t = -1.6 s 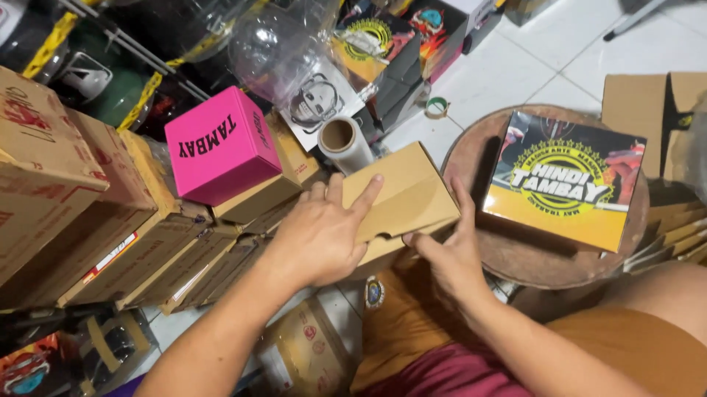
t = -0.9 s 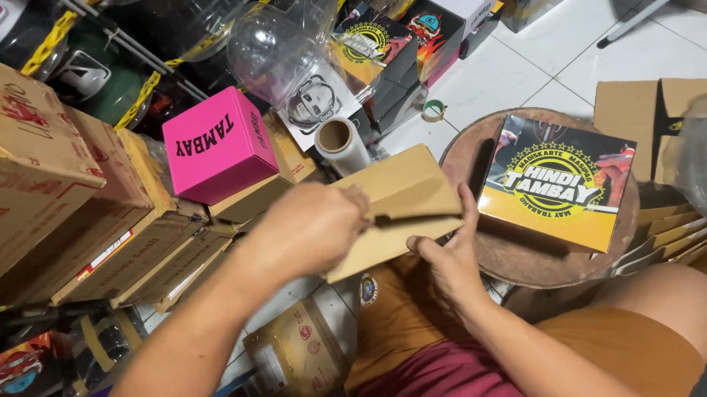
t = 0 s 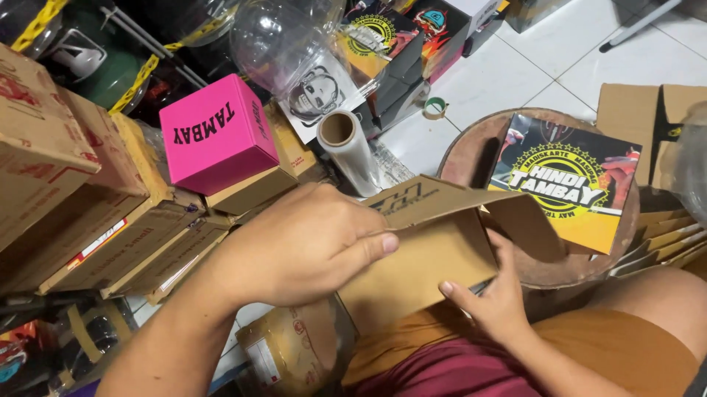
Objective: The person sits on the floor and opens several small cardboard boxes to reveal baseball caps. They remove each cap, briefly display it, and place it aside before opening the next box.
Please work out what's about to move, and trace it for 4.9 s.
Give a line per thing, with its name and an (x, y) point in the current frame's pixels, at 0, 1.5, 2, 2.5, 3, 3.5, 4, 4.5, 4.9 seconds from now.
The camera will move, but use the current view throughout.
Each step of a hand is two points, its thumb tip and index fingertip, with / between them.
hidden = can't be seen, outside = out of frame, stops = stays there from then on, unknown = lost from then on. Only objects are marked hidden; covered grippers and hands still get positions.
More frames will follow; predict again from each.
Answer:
brown Street Hustler box: (425, 248) (407, 205) (408, 202) (407, 199) (408, 208) (412, 225) (394, 237) (310, 219) (263, 274)
left hand: (387, 239)/(353, 256) (367, 151)/(388, 156) (347, 250)/(331, 158) (361, 262)/(328, 165) (306, 280)/(340, 172) (339, 267)/(353, 212) (343, 292)/(327, 201) (294, 275)/(272, 222) (246, 300)/(224, 277)
right hand: (447, 288)/(482, 234) (463, 196)/(460, 136) (474, 194)/(470, 140) (471, 200)/(470, 145) (465, 202)/(463, 148) (484, 203)/(456, 182) (465, 243)/(448, 182) (413, 257)/(424, 172) (383, 253)/(377, 211)

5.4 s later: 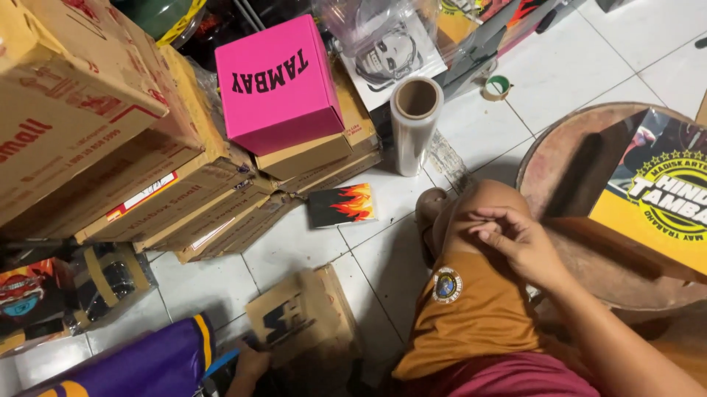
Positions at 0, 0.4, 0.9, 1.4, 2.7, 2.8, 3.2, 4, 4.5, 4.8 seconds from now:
brown Street Hustler box: (291, 318) (295, 275) stops
black box with flames and demon mask: (340, 205) (340, 205) (347, 197) (386, 209) (268, 309) (268, 334) (278, 341) hidden hidden hidden
yellow and black Hindi Tambay box: (657, 198) (657, 198) (657, 198) (657, 198) (657, 198) (657, 198) (657, 198) (606, 184) (582, 193) (584, 200)
left hand: (273, 342)/(241, 335) (315, 288)/(295, 266) (358, 228)/(354, 180) (376, 254)/(355, 205) (244, 336)/(250, 331) (242, 357)/(239, 350) (272, 354)/(256, 325) (621, 206)/(551, 191) (592, 214)/(534, 213) (552, 245)/(532, 246)
right hand: (483, 235)/(476, 213) (480, 240)/(474, 217) (493, 234)/(487, 215) (495, 219)/(485, 207) (473, 247)/(462, 218) (474, 249)/(462, 221) (510, 274)/(502, 250) outside/(684, 244) (683, 253)/(657, 263) (656, 290)/(667, 274)

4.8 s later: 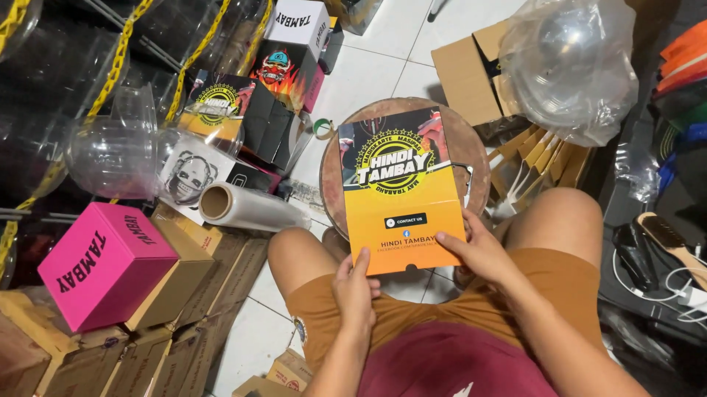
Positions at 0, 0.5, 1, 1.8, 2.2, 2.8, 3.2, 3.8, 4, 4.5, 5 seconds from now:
yellow and black Hindi Tambay box: (398, 185) (404, 179) (384, 136) (374, 133) (370, 132) (366, 132) (368, 137) (390, 184) (380, 191) stops
black cap with gold leaves: hidden (402, 201) (402, 201) (381, 170) (380, 172) (368, 157) (499, 158) outside (662, 114) (624, 110) (505, 149)
left hand: (362, 251)/(363, 255) (360, 204)/(339, 213) (282, 62)/outside (262, 45)/outside (267, 53)/outside (270, 70)/outside (304, 137)/(259, 68) (352, 266)/(364, 246) (356, 279)/(367, 258) (373, 280)/(372, 257) (440, 222)/(431, 185)
right hand: (442, 235)/(456, 212) (450, 245)/(459, 172) (458, 195)/(453, 162) (414, 184)/(420, 169) (408, 205)/(435, 173) (419, 185)/(415, 161) (546, 207)/(540, 170) outside outside/(675, 145) (671, 164)/(634, 139) (533, 207)/(518, 179)

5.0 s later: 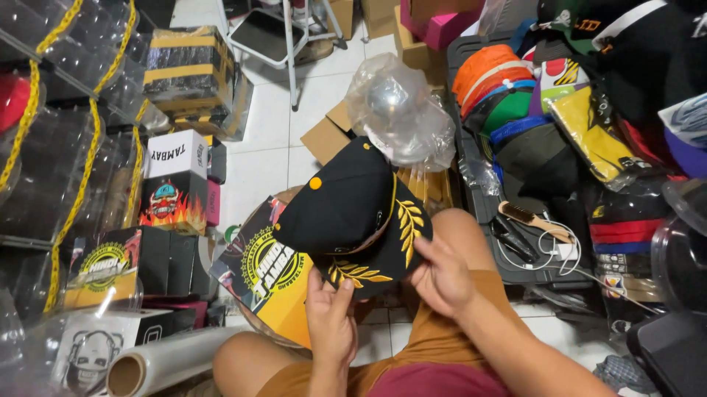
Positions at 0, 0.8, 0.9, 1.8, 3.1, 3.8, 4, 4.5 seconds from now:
yellow and black Hindi Tambay box: (271, 276) (271, 276) (271, 276) (271, 276) (283, 270) (284, 274) (284, 274) (285, 268)
black cap with gold leaves: (351, 218) outside outside hidden hidden hidden hidden hidden
left hand: (351, 284)/(334, 254) (373, 334)/(362, 309) unknown
right hand: (415, 243)/(396, 225) (665, 22)/(666, 23) outside (547, 23)/(558, 21) (358, 255)/(360, 256) (344, 252)/(335, 246) (346, 258)/(333, 247) (351, 261)/(336, 246)

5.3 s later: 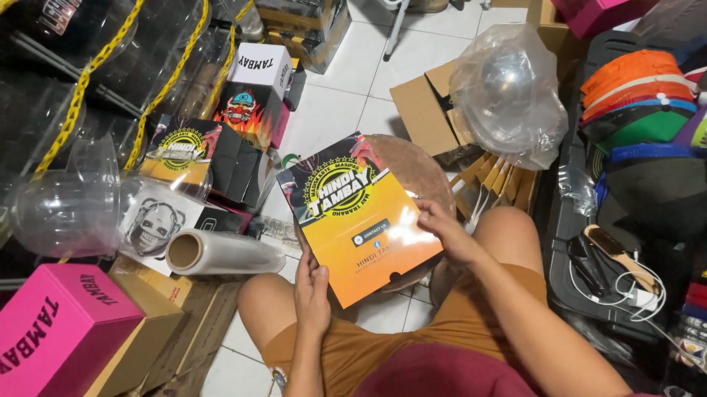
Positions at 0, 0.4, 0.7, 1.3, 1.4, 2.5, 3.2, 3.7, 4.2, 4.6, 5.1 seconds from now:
yellow and black Hindi Tambay box: (356, 215) (349, 228) (338, 233) (322, 217) (320, 215) (318, 215) (324, 221) (325, 199) (308, 235) (320, 215) outside
left hand: (322, 271)/(311, 248) (280, 252)/(268, 229) (243, 235)/(275, 214) (287, 239)/(264, 205) (295, 237)/(234, 202) (372, 223)/(385, 210) (296, 248)/(286, 228) (310, 280)/(298, 249) (315, 289)/(272, 272) (203, 342)/(202, 316) outside/(190, 371)
right hand: (423, 219)/(411, 207) (431, 248)/(410, 203) (401, 215)/(391, 181) (391, 209)/(403, 216) (393, 214)/(406, 220) (384, 175)/(364, 158) (385, 211)/(381, 210) (410, 236)/(398, 190) (390, 257)/(387, 229) (391, 238)/(374, 225) (319, 347)/(296, 310)

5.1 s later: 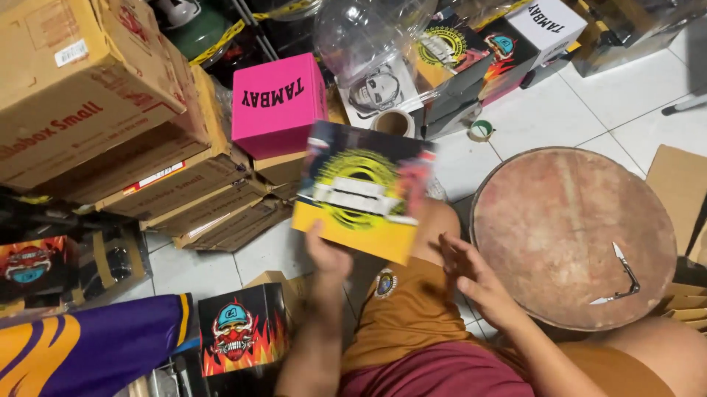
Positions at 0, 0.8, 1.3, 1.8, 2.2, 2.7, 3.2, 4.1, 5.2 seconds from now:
yellow and black Hindi Tambay box: (360, 192) (173, 316) (187, 289) (187, 289) (187, 289) (187, 289) (187, 289) hidden hidden
pink Tambay box: (278, 106) (278, 106) (278, 106) (274, 101) (275, 96) (277, 96) (279, 98) (571, 232) (516, 244)
left hand: (319, 225)/(325, 202) (182, 296)/(198, 275) (174, 293)/(170, 267) (313, 145)/(334, 111) (312, 136)/(315, 123) (306, 147)/(313, 129) (313, 139)/(307, 123) (482, 208)/(482, 164) (466, 264)/(447, 252)
right hand: (455, 282)/(443, 238) (434, 272)/(436, 255) (438, 270)/(442, 257) (439, 280)/(440, 259) (447, 286)/(451, 259) (447, 294)/(452, 272) (456, 295)/(459, 274) (630, 296)/(626, 260) (541, 310)/(544, 302)

